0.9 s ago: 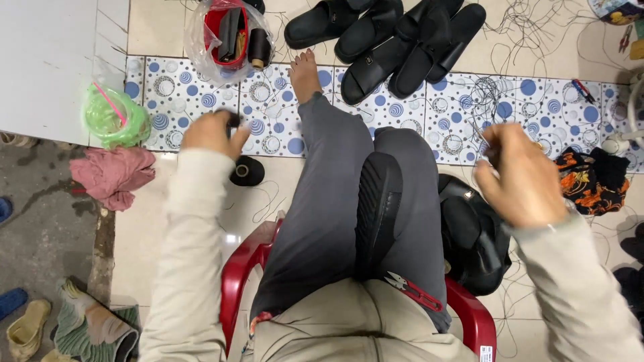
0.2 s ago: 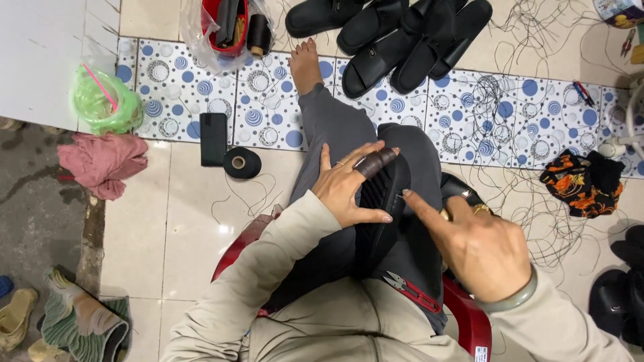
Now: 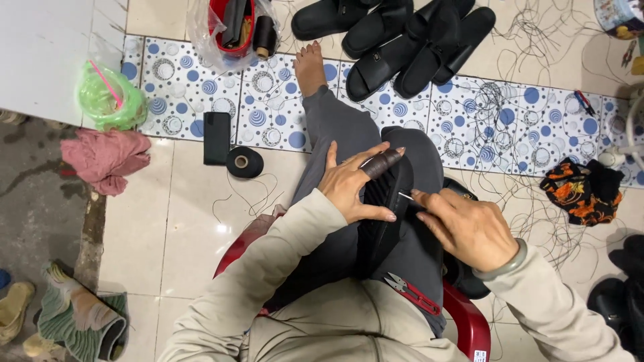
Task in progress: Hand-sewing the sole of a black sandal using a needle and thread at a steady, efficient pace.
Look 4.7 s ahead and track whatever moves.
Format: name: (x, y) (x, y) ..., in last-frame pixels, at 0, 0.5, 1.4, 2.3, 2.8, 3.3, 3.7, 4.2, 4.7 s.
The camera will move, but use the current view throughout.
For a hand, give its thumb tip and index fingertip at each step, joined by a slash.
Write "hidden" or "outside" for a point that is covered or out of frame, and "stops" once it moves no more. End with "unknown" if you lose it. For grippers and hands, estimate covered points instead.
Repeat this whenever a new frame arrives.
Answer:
black sandal with ribbed sole: (381, 213) (389, 214) (389, 212) (385, 216) (385, 216) (385, 216) (385, 216) (385, 216) (398, 225)
wooden-handled sewing awl: (423, 204) (428, 205) (429, 207) (449, 214) (441, 262) (413, 264) (419, 262) (428, 305) (461, 249)
red thread snips: (414, 294) (414, 294) (414, 294) (414, 294) (414, 294) (414, 294) (414, 294) (414, 300) (456, 233)
strand of black thread: hidden (379, 179) (390, 187) (417, 204) (404, 230) (347, 232) (335, 233) (383, 220) (451, 200)
left hand: (397, 221)/(397, 153) (374, 209)/(362, 187) (383, 201)/(380, 171) (381, 237)/(379, 216) (387, 281)/(368, 277) (387, 295)/(376, 301) (367, 299)/(364, 296) (410, 217)/(398, 217) (445, 204)/(441, 197)
right hand: (421, 216)/(414, 200) (417, 215)/(424, 204) (415, 208)/(412, 185) (436, 208)/(435, 204) (418, 247)/(421, 254) (401, 258)/(410, 271) (409, 256)/(403, 261) (413, 304)/(419, 299) (439, 239)/(448, 218)

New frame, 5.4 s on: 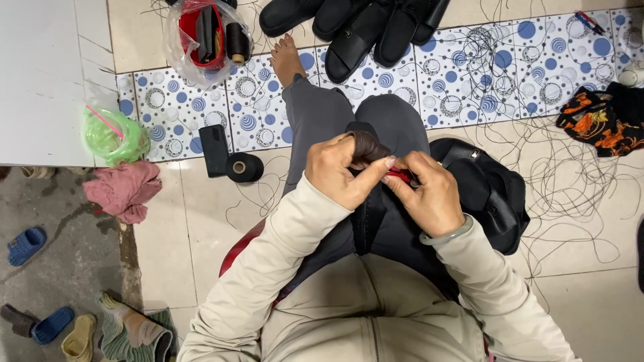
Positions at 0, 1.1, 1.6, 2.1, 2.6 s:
black sandal with ribbed sole: (367, 193) (377, 190) (375, 189) (370, 186) (325, 186)
wooden-handled sewing awl: (415, 184) (441, 174) (451, 161) (465, 204) (476, 240)
red thread snips: (399, 175) (392, 159) (404, 151) (418, 143) (484, 194)
left hand: (388, 158)/(382, 159) (358, 159)/(354, 165) (364, 156)/(354, 166) (365, 174)/(342, 173) (329, 206)/(293, 179)
right hand: (385, 179)/(396, 169) (395, 170)/(398, 152) (396, 154)/(398, 155) (409, 160)/(414, 135) (461, 202)/(455, 197)

